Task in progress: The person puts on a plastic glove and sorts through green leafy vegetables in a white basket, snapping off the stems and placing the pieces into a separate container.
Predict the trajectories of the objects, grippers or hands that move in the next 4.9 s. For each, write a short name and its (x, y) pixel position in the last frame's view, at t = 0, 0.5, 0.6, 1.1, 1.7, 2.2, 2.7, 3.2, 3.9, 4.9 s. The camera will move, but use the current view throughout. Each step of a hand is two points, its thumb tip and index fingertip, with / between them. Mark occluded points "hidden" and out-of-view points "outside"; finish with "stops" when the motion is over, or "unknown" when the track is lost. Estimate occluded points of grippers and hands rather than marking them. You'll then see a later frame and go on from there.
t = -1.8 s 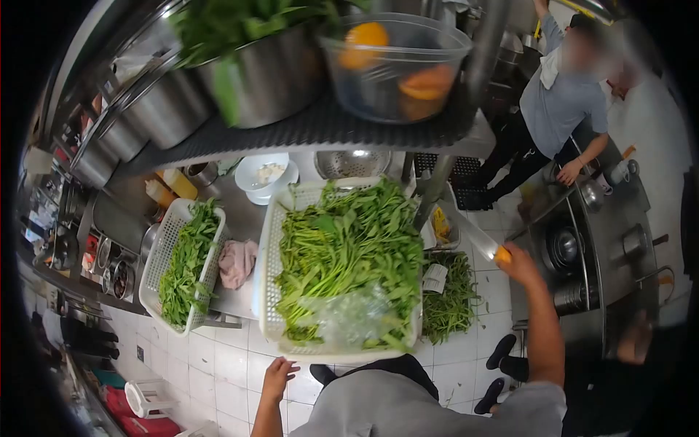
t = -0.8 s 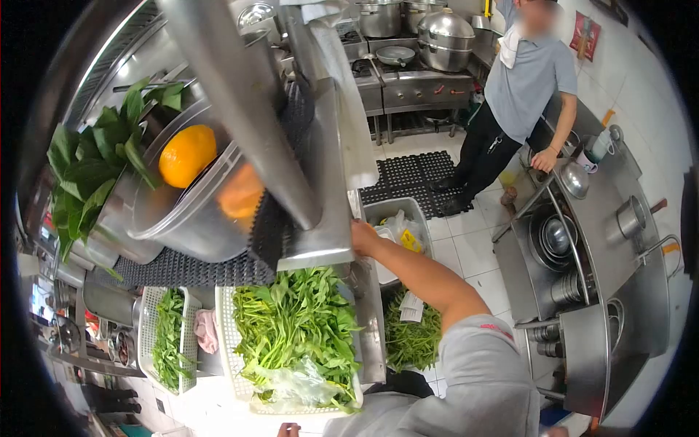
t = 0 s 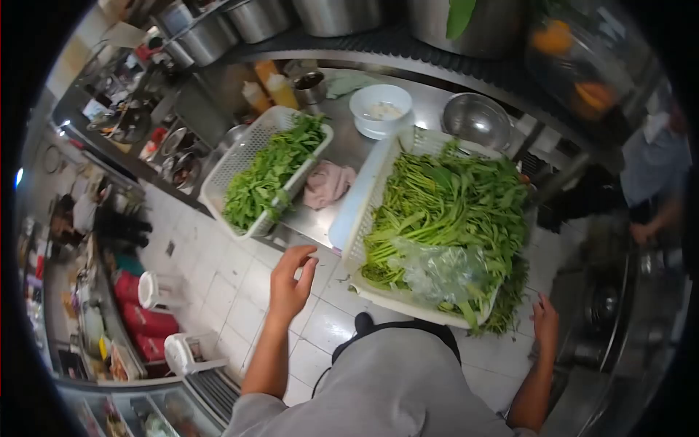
clear plastic glove: (442, 272) (442, 272) (442, 272) (480, 242) (432, 268) (370, 310) (379, 338) (361, 351) (372, 312) (385, 329)
left hand: (312, 258)/(313, 247) outside outside (442, 321)/(444, 293) (419, 358)/(412, 353) (297, 354)/(293, 351) (322, 374)/(316, 370) (315, 363)/(310, 359) (352, 369)/(346, 366) (345, 353)/(350, 342)
right hand: (537, 302)/(541, 294) (449, 292)/(453, 257) (440, 290)/(437, 250) (492, 263)/(490, 265) (428, 345)/(440, 305) (399, 359)/(396, 348) (367, 361)/(360, 352) (335, 392)/(326, 383) (358, 342)/(356, 320) (388, 357)/(375, 341)

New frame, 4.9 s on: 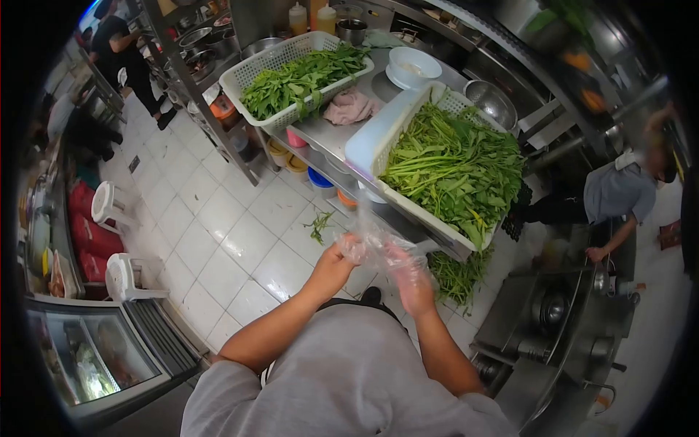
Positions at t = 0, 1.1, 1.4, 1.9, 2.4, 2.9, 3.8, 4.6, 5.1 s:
clear plastic glove: (382, 249) (386, 219) (405, 214) (440, 210) (486, 234) (499, 231) hidden hidden hidden
leafy green stalk: hidden hidden hidden hidden hidden hidden hidden (468, 114) (471, 131)
left hand: (361, 247)/(366, 239) (380, 257)/(384, 251) (402, 268)/(406, 261) (427, 285)/(433, 283) (450, 306)/(450, 305) (456, 311)/(462, 309) (443, 160)/(444, 153) (452, 116)/(448, 115) (465, 131)/(463, 125)
right hand: (406, 259)/(388, 245) (391, 238)/(396, 215) (437, 221)/(415, 204) (474, 211)/(433, 181) (530, 217)/(500, 174) (544, 208)/(510, 170) (549, 259)/(538, 242) (536, 193)/(526, 184) (484, 136)/(486, 135)

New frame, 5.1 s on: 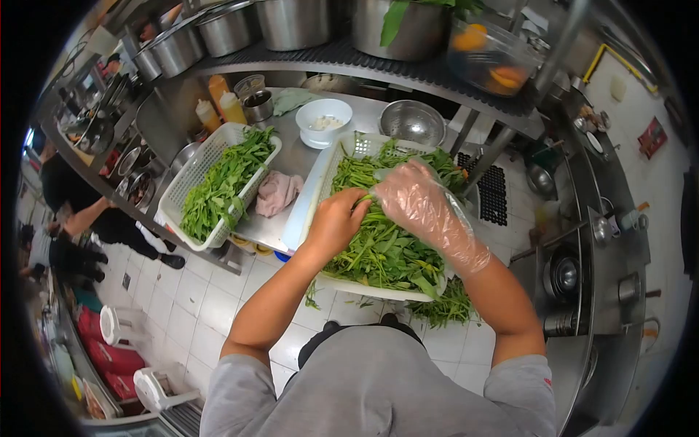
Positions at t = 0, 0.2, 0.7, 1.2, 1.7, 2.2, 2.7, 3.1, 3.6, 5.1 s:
leafy green stalk: (372, 194) (370, 194) (419, 177) (417, 206) (415, 211) (418, 207) (426, 198) (436, 171) (509, 219) (496, 197)
left hand: (366, 198)/(363, 191) (366, 198)/(364, 191) (347, 227)/(343, 208) (299, 407)/(299, 412) (300, 417)/(301, 421) (288, 413)/(287, 415) (275, 407)/(274, 407) (253, 296)/(248, 280) (401, 224)/(396, 216) (338, 212)/(342, 212)
right hand: (389, 193)/(390, 191) (380, 192)/(383, 192) (426, 149)/(415, 155) (432, 188)/(422, 194) (427, 191)/(418, 193) (432, 194)/(422, 192) (439, 185)/(429, 188) (459, 145)/(446, 144) (569, 184)/(561, 170) (510, 160)/(500, 155)

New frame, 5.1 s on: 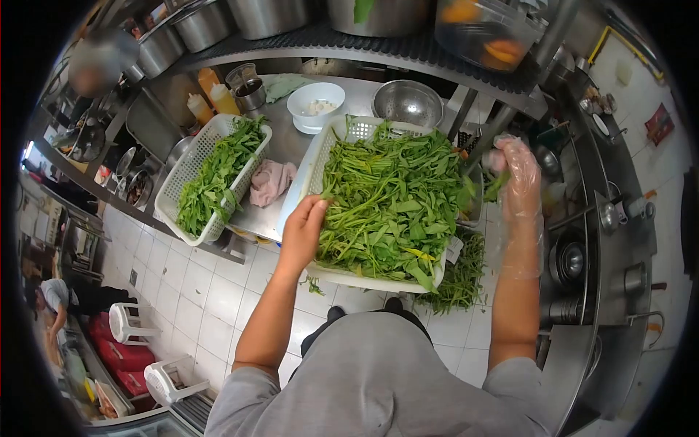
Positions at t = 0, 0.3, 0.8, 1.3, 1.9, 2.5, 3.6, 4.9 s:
leafy green stalk: (495, 184) (460, 176) hidden hidden hidden hidden hidden hidden
leafy green stalk: (332, 203) (330, 202) (338, 212) (363, 186) (375, 199) (583, 241) hidden hidden
leafy green stalk: hidden hidden hidden hidden hidden hidden (394, 178) (490, 228)
left hand: (325, 203)/(330, 202) (322, 196)/(330, 198) (317, 190)/(322, 196) (352, 204)/(346, 192) (369, 201)/(369, 195) (498, 233)/(498, 213) (379, 196)/(376, 193) (471, 224)/(474, 214)
right hand: (509, 143)/(499, 137) (443, 171)/(445, 163) (390, 182)/(388, 175) (384, 170)/(379, 160) (397, 195)/(393, 189) (624, 240)/(616, 225) (466, 186)/(462, 173) (521, 182)/(513, 180)

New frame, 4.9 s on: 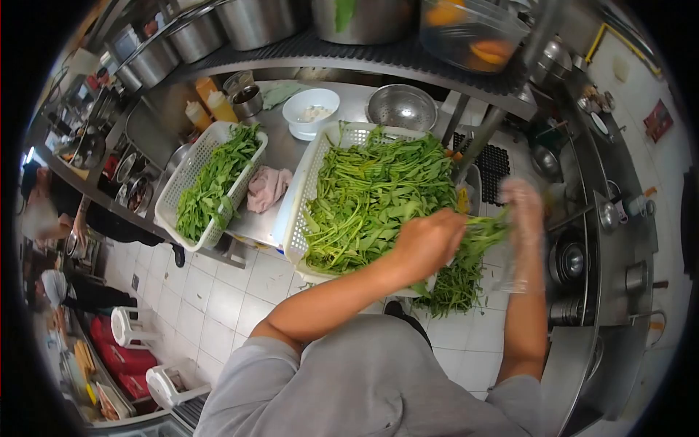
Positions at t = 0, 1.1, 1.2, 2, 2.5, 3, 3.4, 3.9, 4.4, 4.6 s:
leafy green stalk: (481, 232) (475, 256) (469, 240) hidden hidden hidden hidden hidden hidden hidden
leafy green stalk: hidden (338, 168) (344, 174) (393, 222) (494, 222) (510, 257) (443, 261) (429, 220) (433, 210) (437, 218)
left hand: (460, 229)/(463, 218) (326, 198)/(328, 196) (328, 200)/(330, 200) (381, 224)/(380, 217) (444, 211)/(440, 205) (476, 249)/(477, 241) (432, 257)/(434, 252) (420, 222)/(419, 217) (425, 207)/(421, 202) (436, 198)/(426, 199)
right hand: (513, 184)/(505, 182) (496, 216)/(489, 216) (468, 210)/(464, 208) (405, 220)/(401, 211) (557, 228)/(569, 185) (583, 249)/(584, 229) (591, 250)/(586, 244) (462, 231)/(466, 223) (477, 261)/(478, 265) (450, 274)/(453, 277)

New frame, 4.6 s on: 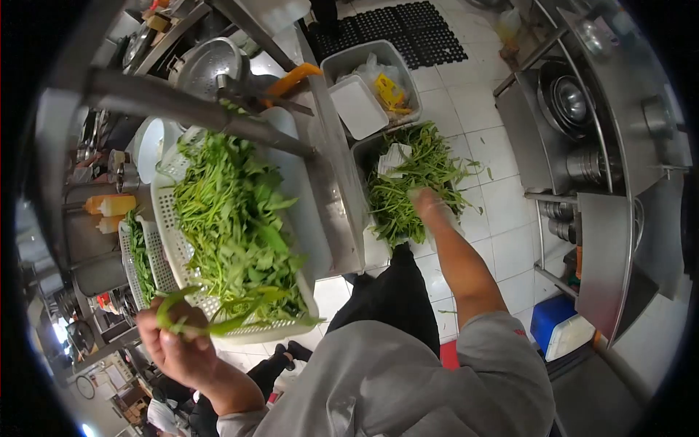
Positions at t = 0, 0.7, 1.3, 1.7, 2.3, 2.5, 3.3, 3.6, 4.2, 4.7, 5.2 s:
leafy green stalk: (202, 315) (195, 295) (201, 272) (246, 235) (308, 288) (266, 291) (248, 293) (292, 284) (327, 293) (252, 331) hidden
leafy green stalk: hidden hidden hidden hidden hidden hidden hidden hidden (211, 264) (168, 283) (189, 296)
left hand: (162, 328)/(167, 319) (164, 301)/(166, 299) (169, 285)/(167, 288) (216, 267)/(210, 257) (286, 279)/(297, 254) (255, 290)/(274, 278) (199, 290)/(215, 282) (204, 286)/(202, 281) (211, 272)/(207, 269) (167, 290)/(171, 287) (191, 307)/(193, 297)
right hand: (413, 192)/(420, 192) (389, 164)/(392, 162) (368, 187)/(369, 180) (426, 156)/(420, 158) (334, 317)/(327, 303) (291, 308)/(282, 298) (236, 280)/(243, 261) (272, 271)/(275, 254) (323, 303)/(325, 278) (244, 329)/(260, 313) (166, 330)/(155, 321)

